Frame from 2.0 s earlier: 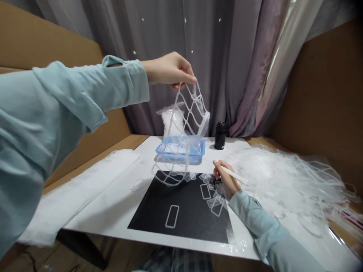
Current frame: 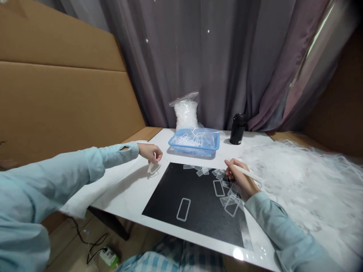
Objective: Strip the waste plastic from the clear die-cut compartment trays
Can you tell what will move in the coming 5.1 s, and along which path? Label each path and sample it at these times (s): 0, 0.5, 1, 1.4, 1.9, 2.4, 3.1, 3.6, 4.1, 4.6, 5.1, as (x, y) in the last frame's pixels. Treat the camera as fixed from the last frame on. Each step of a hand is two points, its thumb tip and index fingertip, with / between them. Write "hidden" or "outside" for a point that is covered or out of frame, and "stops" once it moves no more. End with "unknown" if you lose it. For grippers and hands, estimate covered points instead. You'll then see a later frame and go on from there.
flat white stripping tool: (245, 172) (244, 172) (244, 173) (242, 171) (242, 172) (242, 171) (253, 169) (261, 165) (266, 165) (263, 164) (262, 165)
small rectangular plastic frame: (153, 175) (153, 175) (153, 175) (159, 172) (189, 205) hidden hidden hidden hidden hidden hidden
small rectangular plastic frame: (218, 188) (218, 188) (218, 188) (218, 188) (218, 188) (218, 188) (204, 153) hidden hidden hidden hidden
small rectangular plastic frame: hidden hidden hidden hidden hidden hidden hidden hidden (217, 174) (203, 171) hidden
left hand: (162, 163)/(161, 163) (186, 119)/(187, 115) (176, 156)/(175, 155) (156, 175)/(158, 173) (186, 202)/(188, 199) (200, 134)/(205, 130) (209, 154)/(207, 155) (221, 189)/(228, 174) (218, 198)/(223, 184) (201, 169)/(210, 167) (197, 149)/(199, 143)
right hand: (225, 160)/(230, 171) (224, 161)/(229, 172) (224, 160)/(228, 172) (223, 161)/(228, 172) (223, 161)/(228, 172) (223, 160)/(228, 171) (234, 154)/(236, 165) (244, 149)/(245, 161) (249, 148)/(250, 160) (246, 149)/(247, 161) (244, 149)/(246, 162)

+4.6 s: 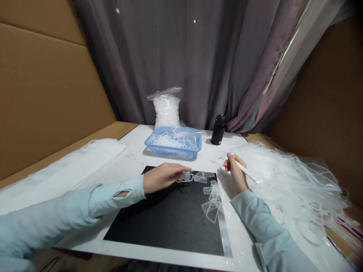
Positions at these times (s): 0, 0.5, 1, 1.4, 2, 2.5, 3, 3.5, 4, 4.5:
flat white stripping tool: (242, 168) (241, 169) (240, 168) (238, 169) (238, 169) (237, 168) (229, 172) (227, 170) (215, 177) (159, 201)
left hand: (183, 175)/(192, 172) (179, 153)/(181, 146) (177, 173)/(187, 173) (175, 181)/(195, 179) (191, 194)/(188, 195) (181, 159)/(184, 141) (193, 254)/(210, 238) (198, 255)/(207, 225) (164, 137)/(170, 131) (158, 135)/(163, 136)
right hand: (228, 152)/(228, 164) (226, 153)/(227, 165) (224, 154)/(224, 166) (223, 154)/(224, 166) (222, 155)/(223, 166) (222, 156)/(224, 167) (214, 159)/(217, 170) (213, 157)/(216, 169) (207, 164)/(208, 164) (170, 181)/(163, 175)

